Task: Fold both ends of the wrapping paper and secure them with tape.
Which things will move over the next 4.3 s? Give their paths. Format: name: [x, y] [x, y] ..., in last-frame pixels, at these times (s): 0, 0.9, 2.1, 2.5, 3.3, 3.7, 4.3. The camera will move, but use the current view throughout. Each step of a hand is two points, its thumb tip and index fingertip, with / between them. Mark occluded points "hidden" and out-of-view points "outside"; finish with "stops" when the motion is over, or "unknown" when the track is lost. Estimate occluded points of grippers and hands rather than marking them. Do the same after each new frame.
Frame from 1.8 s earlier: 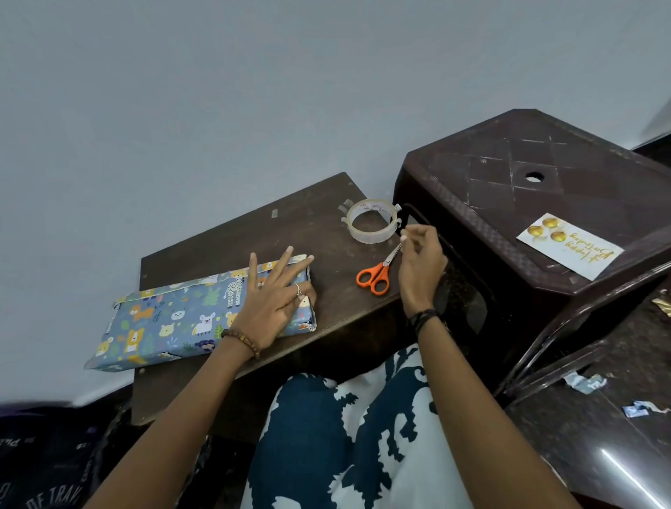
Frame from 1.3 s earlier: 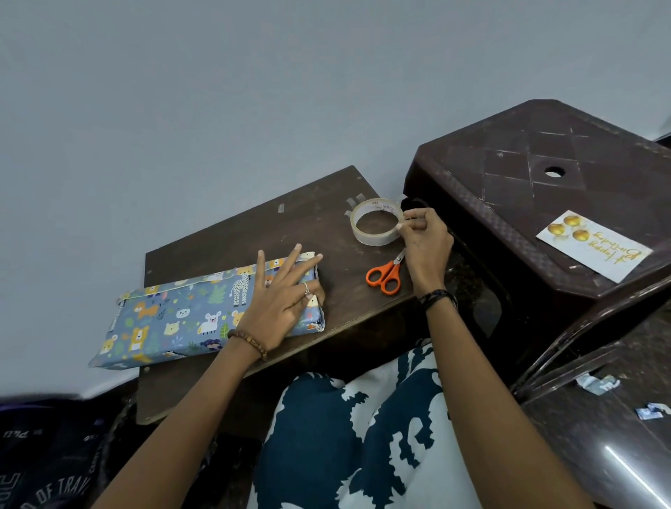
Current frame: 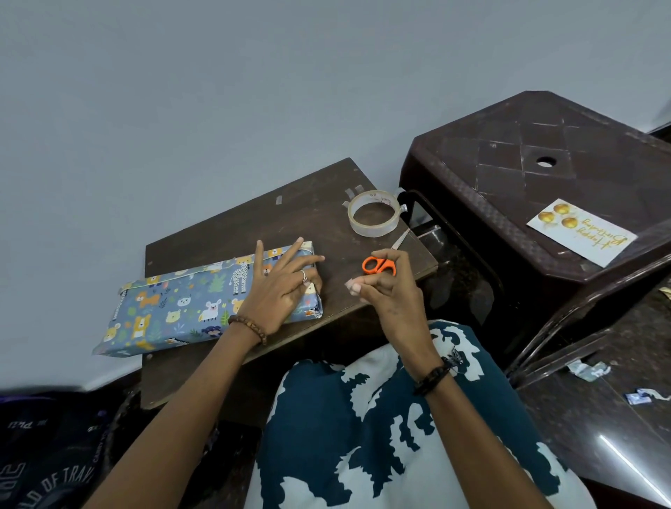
small strip of clear tape: [350, 284] [321, 298] hidden hidden hidden hidden hidden
left hand: [311, 272]/[324, 282] [312, 273]/[320, 282] [298, 280]/[322, 276] [313, 271]/[327, 260] [298, 277]/[290, 242] stops
right hand: [350, 281]/[369, 257] [324, 301]/[331, 266] [312, 331]/[308, 276] [339, 311]/[335, 269] [352, 256]/[344, 230] [410, 207]/[413, 186] [394, 218]/[392, 216]

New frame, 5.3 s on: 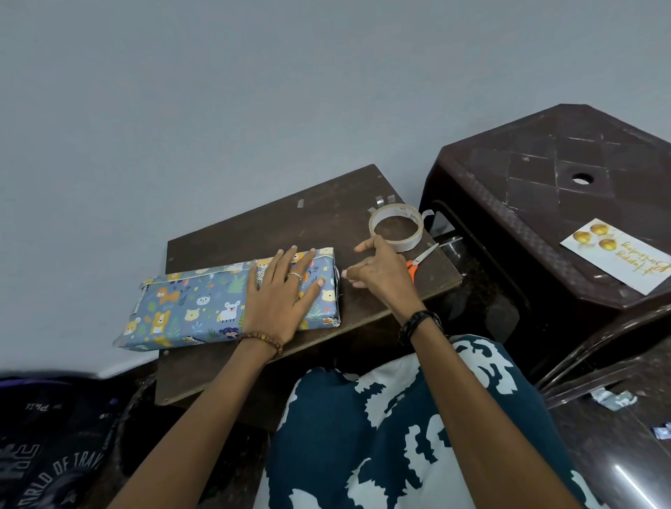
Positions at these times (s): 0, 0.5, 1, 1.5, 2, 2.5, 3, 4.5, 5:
box wrapped in blue animal-print paper: [229, 301] [229, 301] [229, 301] [230, 301] [247, 283] [264, 210] [262, 213] [282, 271] [281, 271]
left hand: [317, 282]/[312, 246] [317, 282]/[311, 246] [317, 282]/[312, 246] [327, 289]/[313, 244] [302, 339]/[324, 258] [262, 293]/[341, 309] [347, 171]/outside [303, 359]/[271, 331] [283, 352]/[272, 335]
right hand: [344, 273]/[357, 253] [332, 273]/[345, 255] [349, 263]/[344, 263] [367, 258]/[352, 256] [345, 237]/[350, 242] [294, 214]/[293, 218] [249, 287]/[290, 248] [338, 326]/[337, 307] [338, 328]/[338, 304]

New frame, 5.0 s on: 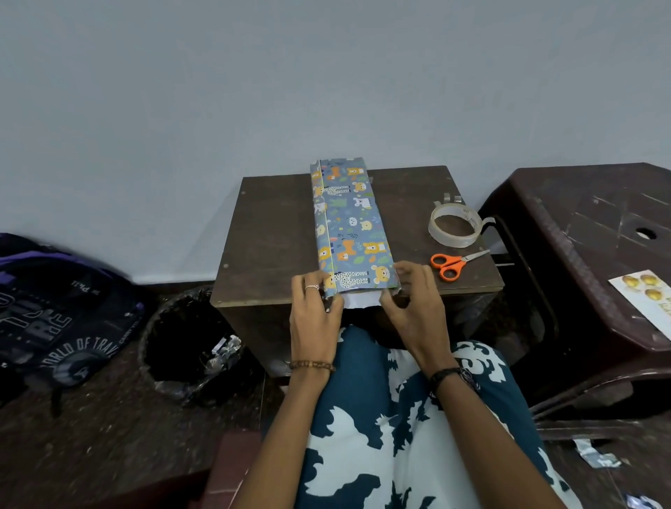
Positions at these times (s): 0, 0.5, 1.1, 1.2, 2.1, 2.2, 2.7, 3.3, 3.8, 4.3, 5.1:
box wrapped in blue animal-print paper: [351, 226] [350, 225] [348, 225] [345, 224] [338, 218] [338, 219] [336, 218] [336, 214] [339, 213] [341, 208] [344, 206]
roll of clear tape: [454, 225] [454, 225] [454, 225] [454, 225] [454, 225] [454, 225] [454, 225] [454, 225] [454, 225] [454, 225] [427, 219]
small strip of clear tape: [489, 220] [489, 220] [489, 220] [489, 220] [489, 220] [489, 220] [489, 220] [489, 220] [489, 220] [489, 220] [465, 227]
left hand: [332, 294]/[327, 276] [315, 309]/[331, 274] [321, 285]/[326, 278] [324, 283]/[326, 276] [323, 284]/[329, 278] [325, 285]/[329, 277] [340, 296]/[329, 275] [332, 278]/[327, 276] [328, 278]/[324, 273] [372, 269]/[367, 238] [377, 265]/[371, 237]
right hand: [385, 289]/[392, 269] [407, 293]/[400, 268] [390, 282]/[388, 263] [392, 279]/[388, 263] [393, 271]/[386, 267] [395, 272]/[386, 265] [388, 266]/[387, 260] [382, 279]/[377, 268] [380, 269]/[382, 269] [386, 268]/[386, 260] [443, 231]/[438, 217]

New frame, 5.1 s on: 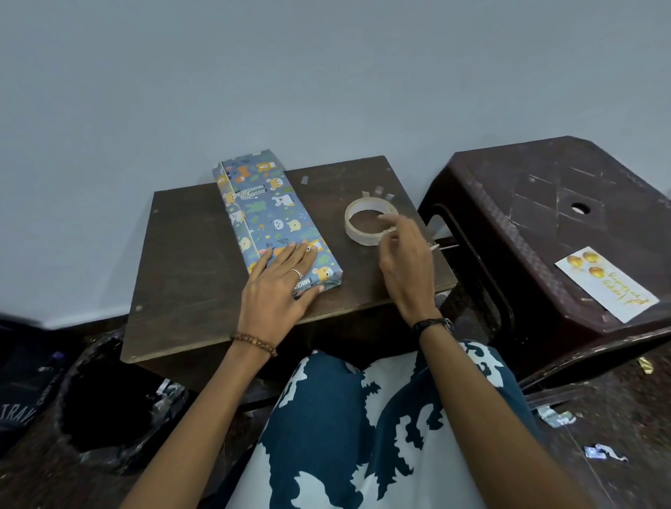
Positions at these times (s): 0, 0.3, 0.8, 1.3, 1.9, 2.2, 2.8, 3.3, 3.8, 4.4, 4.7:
box wrapped in blue animal-print paper: [273, 218] [273, 218] [273, 218] [272, 218] [268, 219] stops
small strip of clear tape: [409, 224] [402, 226] [400, 232] [395, 230] [353, 281] [344, 280] [336, 275] hidden hidden hidden hidden
right hand: [388, 233]/[381, 218] [403, 224]/[405, 222] [403, 227]/[407, 225] [399, 238]/[393, 222] [354, 284]/[370, 258] [346, 283]/[366, 261] [323, 312]/[343, 263] [315, 335]/[340, 255] [329, 321]/[359, 244] [348, 307]/[372, 254] [345, 303]/[372, 253]

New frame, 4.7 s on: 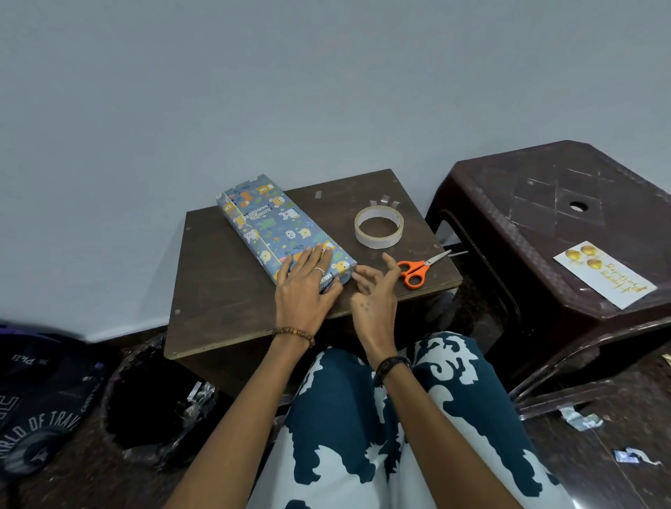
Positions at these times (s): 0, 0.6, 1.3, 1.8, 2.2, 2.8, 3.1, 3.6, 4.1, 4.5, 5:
box wrapped in blue animal-print paper: [283, 229] [270, 240] stops
roll of clear tape: [379, 226] [379, 226] [363, 233] stops
small strip of clear tape: hidden hidden [393, 224] [392, 225] [388, 225] [368, 277] [357, 283] [348, 286] [341, 297] [338, 295] [330, 296]
left hand: [336, 276]/[326, 247] [340, 259]/[318, 231] [340, 265]/[326, 235] [339, 267]/[327, 235] [336, 262]/[333, 236] [328, 293]/[334, 256] [324, 294]/[333, 256] [328, 293]/[343, 259] [319, 309]/[329, 282] stops
right hand: [358, 301]/[381, 255] [391, 256]/[394, 224] [394, 218]/[409, 217] [402, 225]/[389, 224] [407, 226]/[389, 216] [377, 278]/[373, 271] [363, 287]/[357, 280] [358, 283]/[357, 274] [349, 293]/[365, 283] [344, 293]/[363, 284] [332, 295]/[353, 285]

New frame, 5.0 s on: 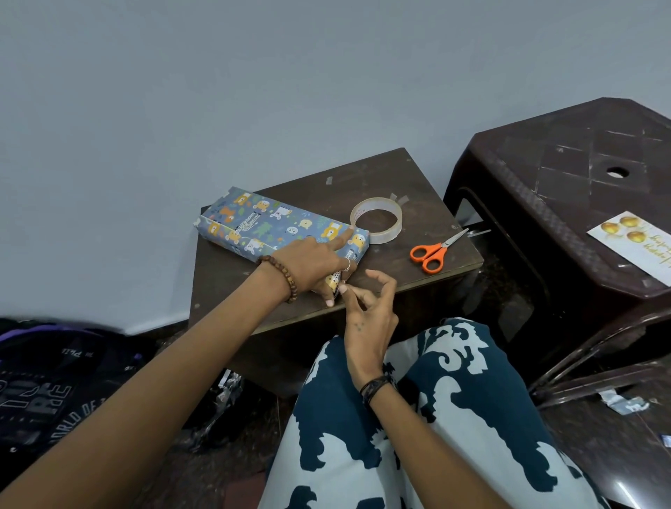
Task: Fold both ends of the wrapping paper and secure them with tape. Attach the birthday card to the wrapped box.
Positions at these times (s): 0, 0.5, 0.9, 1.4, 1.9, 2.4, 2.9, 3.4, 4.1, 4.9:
box wrapped in blue animal-print paper: [282, 235] [281, 235] [282, 232] [282, 233] [283, 232] [282, 233] [274, 227] [252, 240] [270, 288] [317, 275]
left hand: [334, 297]/[341, 266] [327, 297]/[340, 265] [329, 297]/[339, 269] [320, 282]/[342, 268] [320, 283]/[341, 268] [308, 277]/[346, 245] [295, 276]/[321, 226] [210, 217]/[257, 228] [318, 291]/[262, 301] [513, 256]/[528, 236]
right hand: [344, 284]/[364, 273] [338, 342]/[354, 264] [346, 336]/[362, 262] [356, 317]/[380, 261] [339, 282]/[370, 256] [361, 267]/[367, 256] [315, 266]/[358, 235] [324, 287]/[336, 214] [361, 285]/[366, 242] [530, 240]/[532, 218]

